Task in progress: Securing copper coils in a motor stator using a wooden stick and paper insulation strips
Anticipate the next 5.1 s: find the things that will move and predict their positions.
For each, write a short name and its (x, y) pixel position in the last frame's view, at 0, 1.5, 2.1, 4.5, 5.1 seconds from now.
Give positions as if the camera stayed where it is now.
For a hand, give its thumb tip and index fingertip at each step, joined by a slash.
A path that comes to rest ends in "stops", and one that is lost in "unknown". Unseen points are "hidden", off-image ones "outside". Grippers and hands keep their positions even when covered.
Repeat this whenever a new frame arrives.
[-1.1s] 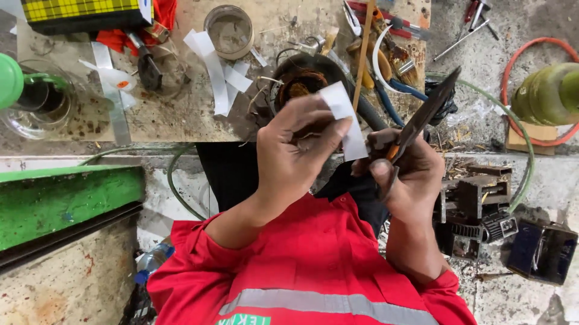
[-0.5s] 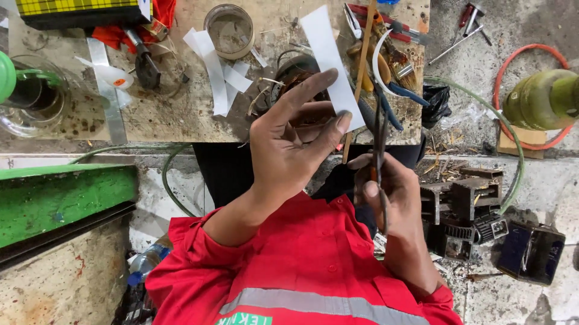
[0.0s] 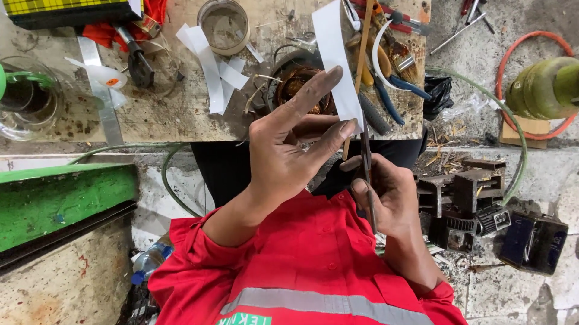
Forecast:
white paper insulation strip: (338, 67) (363, 119) (375, 135) (183, 69) (183, 69)
large scissors with orange handles: (366, 158) (375, 172) (423, 156) (389, 80) (389, 80)
long wooden stick: (360, 63) (360, 63) (360, 63) (360, 63) (347, 67)
left hand: (352, 131)/(333, 79) (364, 152)/(362, 118) (374, 161)/(376, 128) (301, 141)/(246, 81) (338, 156)/(296, 93)
right hand: (355, 181)/(345, 172) (365, 187)/(359, 180) (400, 171)/(382, 158) (472, 194)/(476, 183) (356, 89)/(362, 74)

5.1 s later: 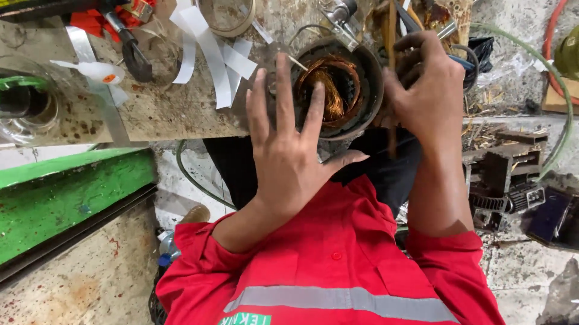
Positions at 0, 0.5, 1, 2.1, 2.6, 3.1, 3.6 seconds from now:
long wooden stick: (392, 63) (459, 70) (443, 84) (521, 136) (522, 113) (435, 72) (372, 41)
motor stator with copper coils: (333, 90) (331, 89) (335, 91) (419, 95) (438, 91) (374, 86) (344, 90)
left hand: (370, 158)/(320, 84) (356, 135)/(322, 77) (337, 147)/(242, 66) (381, 148)/(361, 29) (397, 147)/(393, 19) (351, 139)/(300, 37) (331, 151)/(280, 57)
right hand: (390, 71)/(398, 52) (451, 99)/(456, 99) (539, 86)/(534, 85) (509, 131)/(498, 126) (481, 98)/(480, 94) (475, 63)/(482, 42) (444, 3)/outside

